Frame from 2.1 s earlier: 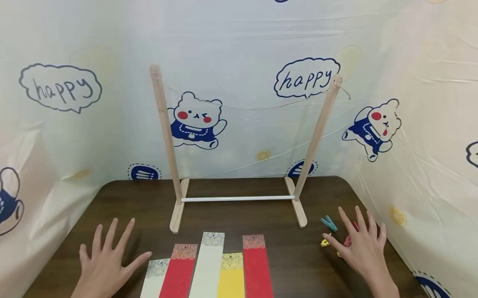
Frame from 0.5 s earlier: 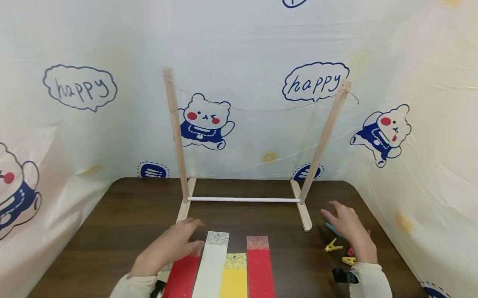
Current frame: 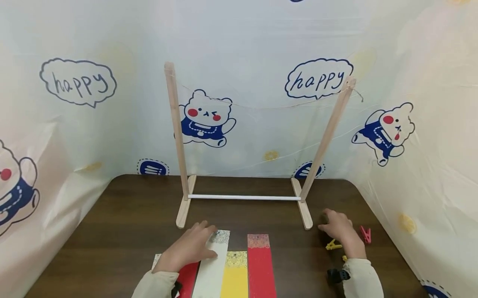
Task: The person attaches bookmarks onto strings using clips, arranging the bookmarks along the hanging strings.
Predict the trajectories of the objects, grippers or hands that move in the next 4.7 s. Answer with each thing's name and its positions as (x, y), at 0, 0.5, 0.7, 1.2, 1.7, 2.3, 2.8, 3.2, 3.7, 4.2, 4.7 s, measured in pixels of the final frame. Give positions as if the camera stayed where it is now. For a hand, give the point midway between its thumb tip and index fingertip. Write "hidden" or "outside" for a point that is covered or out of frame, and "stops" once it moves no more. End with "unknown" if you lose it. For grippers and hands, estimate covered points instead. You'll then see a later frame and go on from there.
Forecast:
white bookmark: (213, 266) (212, 267) (213, 273) (214, 275) (214, 279) (220, 281) (217, 271) (214, 259) (204, 236) (196, 212) (188, 207)
blue clip: hidden hidden hidden (334, 222) (335, 221) (335, 220) (336, 220) (341, 218) (336, 201) (313, 195) (289, 186)
yellow bookmark: (235, 280) (235, 280) (238, 282) (240, 281) stops
red bookmark: (261, 269) (261, 269) (261, 269) (265, 268) (266, 269) (269, 269) (272, 266) stops
left hand: (208, 246) (208, 243) (206, 247) (203, 250) (203, 252) (207, 257) (211, 239) (209, 222) (196, 211) (184, 185) (178, 175)
right hand: (314, 220) (323, 223) (326, 221) (330, 224) (328, 224) (327, 223) (328, 221) (331, 218) (324, 197) (303, 195) (284, 187)

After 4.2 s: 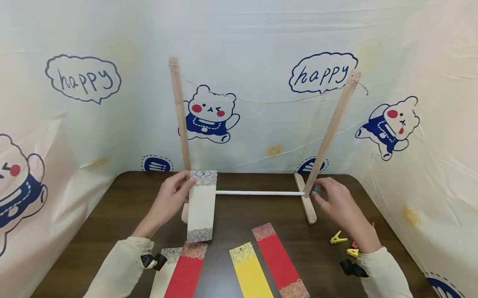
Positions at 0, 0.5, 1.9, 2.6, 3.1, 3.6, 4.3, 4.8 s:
white bookmark: (202, 207) (194, 202) (183, 154) (180, 131) (180, 121) (180, 119) stops
blue clip: (317, 190) (294, 180) (256, 137) (244, 110) (213, 82) (191, 71) stops
left hand: (189, 181) (184, 170) (175, 130) (170, 104) (169, 93) (170, 88) stops
right hand: (307, 190) (288, 182) (253, 136) (241, 110) (209, 77) (188, 66) (187, 65) (191, 64)

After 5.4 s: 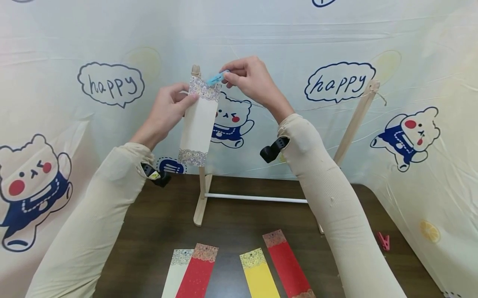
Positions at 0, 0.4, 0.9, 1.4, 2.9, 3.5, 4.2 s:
red bookmark: (198, 277) (198, 277) (198, 277) (198, 277) (198, 277) (198, 277) (206, 268)
white bookmark: (174, 281) (174, 281) (174, 281) (174, 281) (174, 281) (174, 281) (191, 249)
left hand: (191, 93) (189, 96) (179, 104) (176, 118) (185, 178) (192, 244) (202, 278)
right hand: (215, 74) (213, 77) (230, 81) (251, 104) (305, 200) (341, 234) (352, 247)

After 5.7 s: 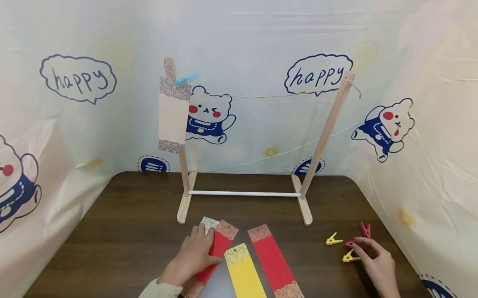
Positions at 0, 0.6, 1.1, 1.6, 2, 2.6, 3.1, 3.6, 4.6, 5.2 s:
red bookmark: (210, 255) (205, 251) (202, 250) (200, 242) (197, 236) (199, 225) (199, 216) (189, 210) (183, 191) (184, 181)
red clip: (352, 244) (354, 246) (352, 244) (354, 246) (353, 244) (372, 233) (361, 223) (342, 208) (326, 188) (314, 174)
white bookmark: (207, 225) (207, 225) (191, 254) stops
left hand: (210, 248) (198, 245) (196, 246) (192, 238) (188, 232) (190, 223) (189, 215) (176, 211) (169, 190) (170, 181)
right hand: (345, 242) (345, 247) (344, 248) (349, 248) (348, 247) (367, 234) (357, 224) (338, 212) (320, 189) (309, 177)

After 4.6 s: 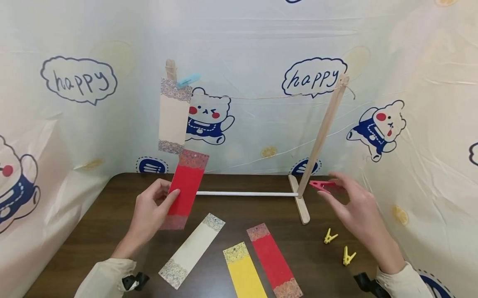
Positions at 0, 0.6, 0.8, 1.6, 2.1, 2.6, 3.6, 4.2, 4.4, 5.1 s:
red bookmark: (184, 190) (186, 180) (185, 177) (191, 162) (192, 156) (194, 149) (207, 143) (203, 136) (203, 135) (200, 132)
red clip: (323, 185) (312, 172) (308, 168) (296, 149) (286, 140) (278, 130) (225, 91) (215, 88) (215, 87) (212, 85)
left hand: (170, 190) (171, 180) (170, 178) (177, 163) (180, 157) (182, 149) (194, 143) (189, 133) (189, 132) (186, 128)
right hand: (317, 187) (307, 175) (303, 172) (293, 149) (280, 136) (270, 128) (217, 87) (205, 80) (206, 79) (204, 75)

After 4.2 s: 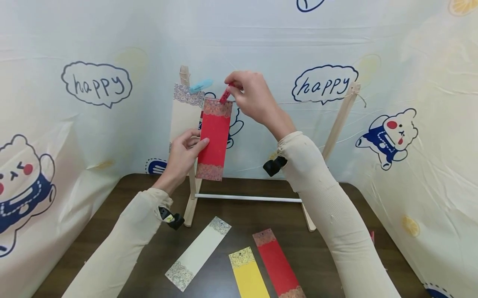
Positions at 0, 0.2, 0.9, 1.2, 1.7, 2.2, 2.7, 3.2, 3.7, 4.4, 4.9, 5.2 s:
red clip: (227, 94) (227, 93) (224, 91) (224, 92) (226, 91) (228, 93) (224, 107) stops
left hand: (200, 137) (200, 135) (197, 132) (196, 132) (198, 132) (199, 134) (196, 152) (179, 172) (173, 191) (188, 214) (199, 217) (200, 217)
right hand: (218, 86) (219, 85) (217, 81) (218, 82) (222, 81) (224, 82) (228, 90) (244, 105) (270, 140) (310, 199) (331, 219) (334, 230)

